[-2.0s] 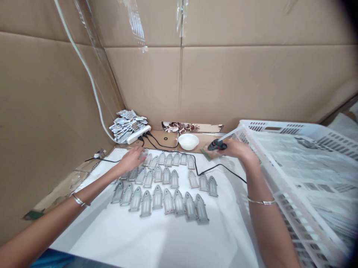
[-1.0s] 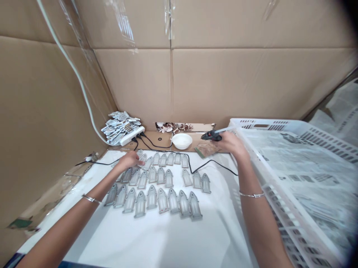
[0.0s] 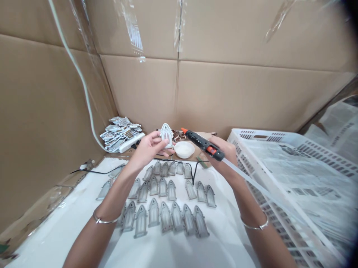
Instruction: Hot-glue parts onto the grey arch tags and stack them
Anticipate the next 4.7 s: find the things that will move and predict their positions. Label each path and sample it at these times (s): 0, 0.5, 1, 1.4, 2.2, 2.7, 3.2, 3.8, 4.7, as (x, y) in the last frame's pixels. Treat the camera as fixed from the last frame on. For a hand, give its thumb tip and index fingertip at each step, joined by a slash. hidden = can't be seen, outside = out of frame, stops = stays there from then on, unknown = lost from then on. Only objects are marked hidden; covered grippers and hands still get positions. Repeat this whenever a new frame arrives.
black hot glue gun with orange tip: (204, 144) (204, 146) (205, 146) (205, 146) (209, 146) (204, 157) (203, 157) (209, 144) (210, 142)
grey arch tag: (167, 136) (164, 134) (164, 135) (163, 134) (168, 136) (171, 139) (174, 140) (172, 140) (173, 148)
left hand: (174, 140)/(170, 138) (170, 138)/(166, 135) (173, 142)/(165, 136) (171, 139)/(163, 134) (175, 145)/(169, 137) (177, 143)/(171, 141) (181, 146)/(173, 143) (178, 146)/(171, 142) (177, 144)/(172, 146)
right hand: (204, 147)/(206, 151) (204, 149)/(204, 151) (204, 148)/(204, 151) (204, 148)/(204, 151) (206, 148)/(208, 151) (201, 153)/(198, 155) (205, 150)/(203, 158) (212, 145)/(212, 151) (208, 146)/(212, 150)

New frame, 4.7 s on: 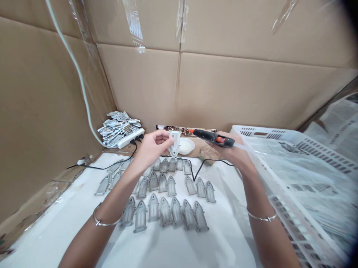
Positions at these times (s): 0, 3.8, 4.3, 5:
black hot glue gun with orange tip: (211, 137) (217, 148) (219, 151) (207, 136)
grey arch tag: hidden (138, 158) (140, 158) (164, 133)
left hand: (179, 139)/(173, 140) (140, 162)/(134, 164) (143, 162)/(134, 161) (168, 137)/(160, 139)
right hand: (210, 141)/(213, 145) (217, 154)/(222, 151) (221, 160)/(225, 160) (208, 140)/(209, 144)

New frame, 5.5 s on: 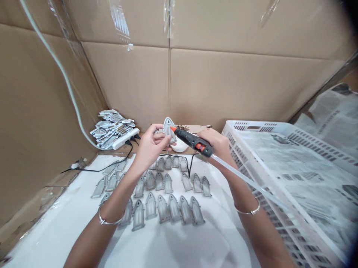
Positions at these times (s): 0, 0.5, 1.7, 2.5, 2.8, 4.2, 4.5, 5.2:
black hot glue gun with orange tip: (193, 141) (193, 143) (213, 145) (196, 143) (196, 143) (216, 143) stops
grey arch tag: (169, 130) (172, 130) (172, 142) (174, 144) (174, 145) (148, 141) (110, 112) hidden
left hand: (175, 136)/(166, 130) (176, 137)/(168, 132) (173, 139)/(168, 143) (175, 141)/(174, 142) (175, 141)/(174, 143) (149, 138)/(145, 135) (110, 109)/(108, 105) (116, 111)/(107, 103)
right hand: (198, 140)/(196, 145) (197, 139)/(199, 147) (214, 151)/(217, 149) (198, 145)/(196, 145) (200, 146)/(198, 146) (214, 150)/(219, 149) unknown

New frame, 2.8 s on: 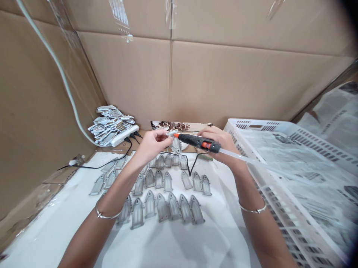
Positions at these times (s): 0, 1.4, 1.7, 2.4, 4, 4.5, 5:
black hot glue gun with orange tip: (197, 141) (217, 142) (217, 142) (216, 142) (213, 145) (209, 144) (210, 140)
grey arch tag: (175, 143) (148, 138) (109, 107) hidden hidden hidden hidden
grey arch tag: (119, 164) (119, 164) (119, 164) (119, 164) (123, 161) (121, 159) (156, 139)
left hand: (176, 139)/(174, 141) (149, 136)/(145, 132) (109, 105)/(107, 100) (115, 107)/(106, 98) (127, 164)/(118, 166) (127, 159)/(125, 162) (160, 142)/(160, 142)
right hand: (202, 144)/(199, 145) (215, 149)/(220, 147) unknown

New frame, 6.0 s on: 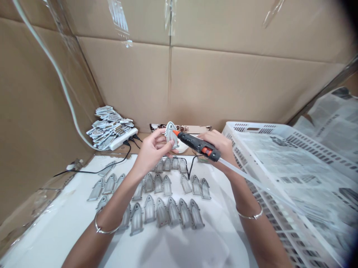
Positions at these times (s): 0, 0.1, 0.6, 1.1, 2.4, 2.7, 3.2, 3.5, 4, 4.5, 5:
black hot glue gun with orange tip: (198, 145) (198, 145) (199, 145) (198, 147) (212, 145) (216, 145) (202, 139) (197, 144) (196, 145) stops
grey arch tag: (171, 135) (172, 135) (173, 134) (173, 134) (169, 136) (175, 143) stops
left hand: (178, 142)/(173, 134) (178, 142)/(174, 134) (179, 142)/(175, 133) (179, 142)/(176, 132) (175, 144)/(168, 144) (175, 143)/(171, 148) (174, 140)/(167, 141) stops
right hand: (198, 144)/(197, 147) (197, 145)/(197, 147) (198, 144)/(199, 148) (200, 141)/(201, 149) (212, 153)/(215, 149) (215, 151)/(220, 150) (199, 143)/(198, 143) (198, 147)/(195, 148) (195, 146)/(195, 148) (196, 145)/(196, 148) (194, 147)/(196, 149)

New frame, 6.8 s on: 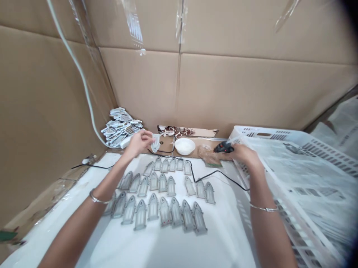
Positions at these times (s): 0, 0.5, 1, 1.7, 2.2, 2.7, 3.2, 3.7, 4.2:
black hot glue gun with orange tip: (223, 147) (220, 149) (217, 150) (216, 149) (217, 150) (217, 151) (218, 148) (208, 139) (200, 145)
grey arch tag: (155, 143) (123, 109) (120, 111) stops
grey arch tag: (106, 182) (106, 182) (106, 182) (106, 182) (106, 182) (119, 169) (134, 152) (176, 132) (179, 134)
left hand: (159, 140)/(153, 136) (123, 109)/(122, 105) (114, 116)/(117, 113) (115, 113)/(116, 113) (117, 162)/(113, 164) unknown
right hand: (222, 154)/(228, 153) (221, 155)/(223, 154) stops

